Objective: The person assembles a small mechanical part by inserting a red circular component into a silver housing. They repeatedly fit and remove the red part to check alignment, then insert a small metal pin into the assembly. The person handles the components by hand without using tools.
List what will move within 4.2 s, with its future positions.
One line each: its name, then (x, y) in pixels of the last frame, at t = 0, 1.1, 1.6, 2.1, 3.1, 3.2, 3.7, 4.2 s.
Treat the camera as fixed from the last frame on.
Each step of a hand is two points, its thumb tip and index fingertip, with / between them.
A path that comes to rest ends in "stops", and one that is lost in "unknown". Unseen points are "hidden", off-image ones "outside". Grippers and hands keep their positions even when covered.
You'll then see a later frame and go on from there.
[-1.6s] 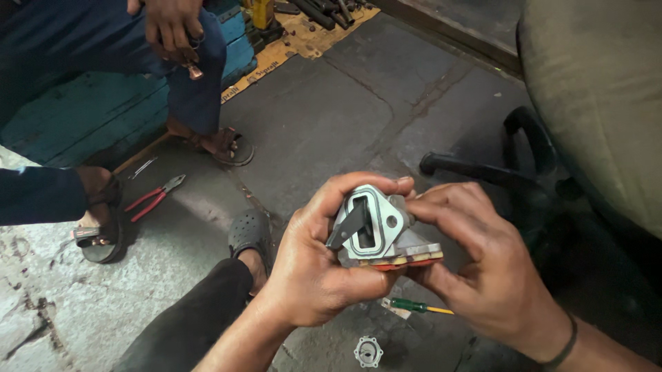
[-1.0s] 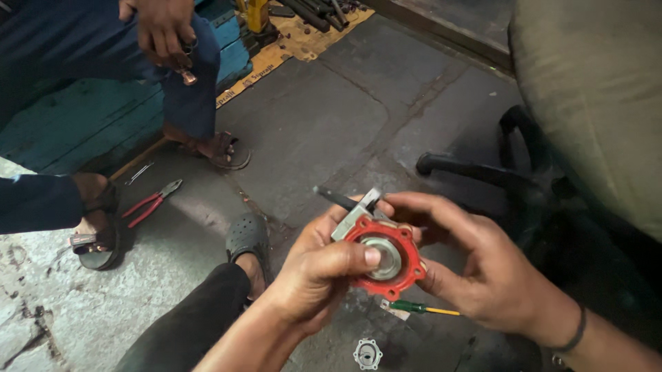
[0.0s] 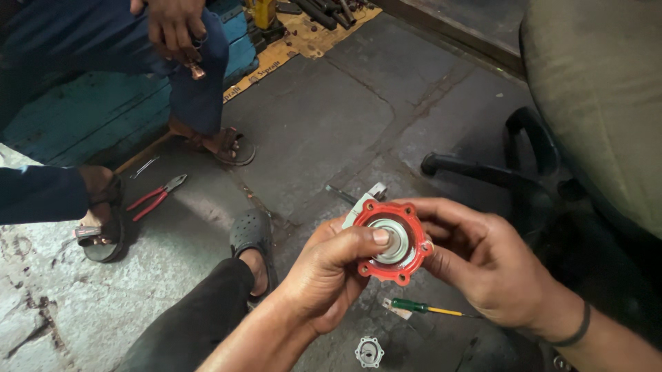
red circular diaphragm with metal stem: (391, 242) (392, 236) (382, 229) (391, 237) (392, 233) (390, 231) (383, 225) (410, 243)
left hand: (381, 235)/(408, 221) (388, 232)/(409, 217) (377, 213)/(404, 221) (387, 220)/(408, 223) (382, 216)/(410, 227) (378, 213)/(407, 218) (380, 211)/(405, 215) (402, 252)/(376, 175)
right hand: (417, 256)/(392, 211) (416, 254)/(396, 207) (412, 248)/(384, 234) (418, 262)/(393, 240) (418, 254)/(389, 234) (419, 255)/(389, 237) (445, 215)/(410, 212) (444, 213)/(419, 202)

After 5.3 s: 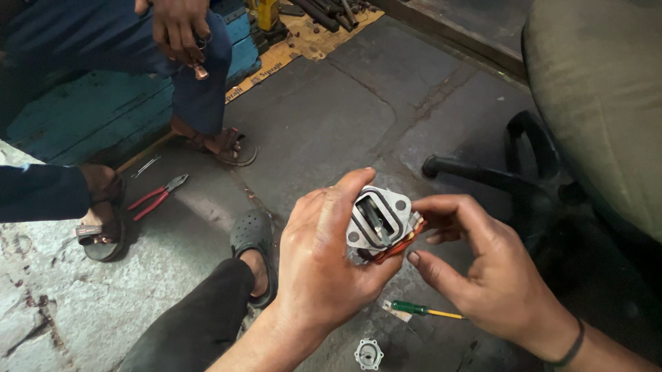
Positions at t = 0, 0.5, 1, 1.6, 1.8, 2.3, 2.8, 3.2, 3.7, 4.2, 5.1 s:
silver metal pump housing with lever: (380, 220) (345, 197) (362, 197) (372, 196) (371, 194) (381, 199) (370, 195) (372, 196) (378, 197) (390, 202) (374, 197)
red circular diaphragm with metal stem: (401, 242) (378, 217) (400, 224) (410, 208) (406, 202) (413, 207) (406, 204) (408, 206) (411, 205) (424, 202) (414, 215)
left hand: (402, 243)/(368, 171) (383, 210)/(361, 181) (378, 210)/(374, 184) (359, 202)/(367, 180) (361, 200)/(363, 175) (375, 210)/(371, 175) (364, 202)/(364, 176) (362, 200)/(365, 178) (367, 201)/(368, 178) (379, 213)/(376, 179) (354, 189)/(366, 188)
right hand: (414, 258)/(416, 209) (404, 266)/(429, 187) (390, 253)/(401, 182) (400, 242)/(423, 174) (406, 237)/(427, 177) (399, 243)/(422, 168) (397, 252)/(421, 168) (403, 247)/(424, 170) (405, 235)/(418, 177) (430, 205)/(419, 188) (412, 244)/(425, 194)

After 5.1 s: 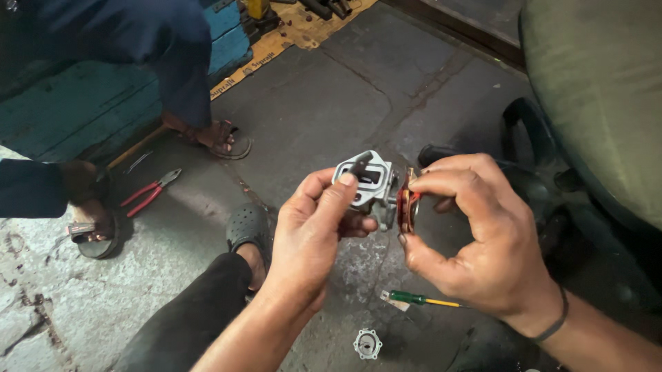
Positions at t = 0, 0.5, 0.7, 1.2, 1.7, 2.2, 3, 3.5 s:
silver metal pump housing with lever: (368, 188) (371, 191) (369, 190) (361, 194) (338, 238) (346, 243) (352, 246) (389, 265)
red circular diaphragm with metal stem: (409, 206) (408, 211) (406, 213) (425, 206) (424, 239) (412, 250) (436, 224) (484, 220)
left hand: (348, 180)/(360, 178) (344, 180)/(362, 180) (335, 177)/(360, 187) (315, 172)/(350, 189) (310, 176)/(353, 207) (312, 174)/(360, 210) (327, 188)/(371, 221) (360, 216)/(411, 239)
right hand: (407, 235)/(419, 183) (405, 241)/(419, 186) (403, 243)/(420, 188) (423, 232)/(439, 180) (431, 277)/(441, 206) (410, 291)/(421, 220) (463, 247)/(444, 187) (525, 207)/(475, 192)

